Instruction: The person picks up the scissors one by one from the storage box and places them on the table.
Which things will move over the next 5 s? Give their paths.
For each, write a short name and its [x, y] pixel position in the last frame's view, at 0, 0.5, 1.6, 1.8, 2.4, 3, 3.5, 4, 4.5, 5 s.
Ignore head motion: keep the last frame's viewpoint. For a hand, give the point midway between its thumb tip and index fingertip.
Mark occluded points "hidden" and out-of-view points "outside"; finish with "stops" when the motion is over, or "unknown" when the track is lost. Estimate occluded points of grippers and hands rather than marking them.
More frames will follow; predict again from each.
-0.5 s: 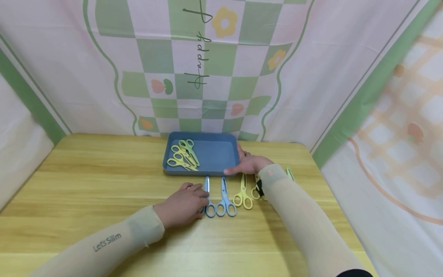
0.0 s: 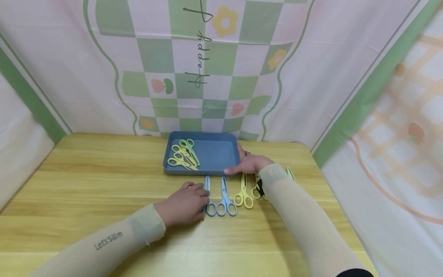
green scissors: [191, 151] [191, 151] [193, 152] [198, 154] [204, 155] [204, 153] [202, 149] stops
left hand: [216, 209] [217, 181] [204, 155] [209, 158] [214, 161] [210, 161] [205, 151] [198, 144] stops

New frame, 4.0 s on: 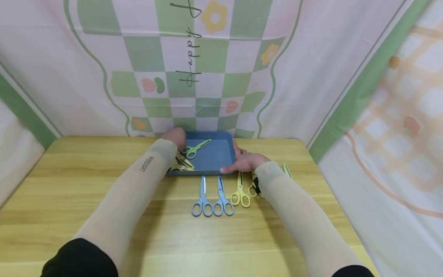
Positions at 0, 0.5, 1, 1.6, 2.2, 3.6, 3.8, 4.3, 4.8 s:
green scissors: [196, 148] [196, 148] [196, 149] [196, 149] [191, 149] [183, 167] [178, 170] [169, 186] [165, 200]
left hand: [192, 144] [191, 145] [194, 147] [192, 148] [190, 149] [176, 171] [172, 177] [164, 193] [160, 206]

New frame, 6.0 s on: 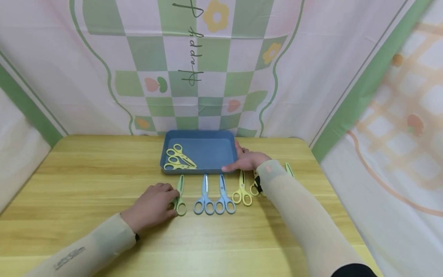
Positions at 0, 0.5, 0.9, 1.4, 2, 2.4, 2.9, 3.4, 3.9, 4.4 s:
yellow scissors: [179, 165] [179, 165] [179, 165] [179, 165] [179, 165] [188, 162] [194, 160] [195, 156] [195, 157] [192, 159]
left hand: [188, 205] [191, 206] [191, 205] [192, 202] [189, 169] [194, 165] [203, 163] [201, 156] [200, 161] [189, 154]

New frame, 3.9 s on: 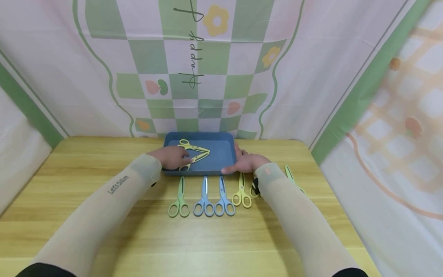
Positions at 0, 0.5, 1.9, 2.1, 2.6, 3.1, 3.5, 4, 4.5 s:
yellow scissors: [194, 159] [191, 161] [190, 160] [190, 159] [186, 157] [177, 157] [167, 164] [143, 176] [151, 185]
left hand: [199, 163] [189, 155] [190, 156] [189, 157] [183, 156] [171, 161] [160, 172] [142, 184] [150, 192]

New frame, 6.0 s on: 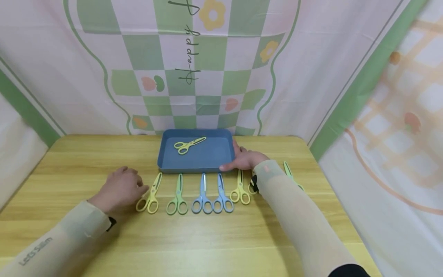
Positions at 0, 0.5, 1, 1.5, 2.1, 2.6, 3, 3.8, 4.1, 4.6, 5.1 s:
yellow scissors: [189, 145] [189, 145] [189, 145] [190, 146] [192, 150] [193, 151] [193, 151] [190, 151] [188, 150] [183, 145] [163, 150]
left hand: [155, 188] [179, 157] [194, 150] [196, 153] [200, 157] [188, 149] [189, 149] [188, 149] [186, 150] [178, 149] [156, 157]

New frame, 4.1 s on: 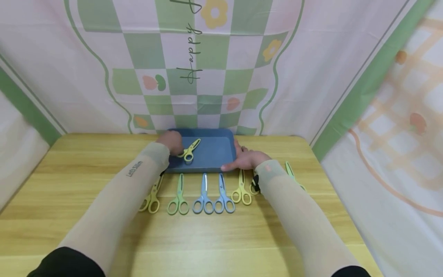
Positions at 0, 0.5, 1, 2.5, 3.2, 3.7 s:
yellow scissors: [190, 150] [185, 145] [164, 150] [141, 180] stops
left hand: [187, 149] [179, 148] [157, 157] [135, 189] stops

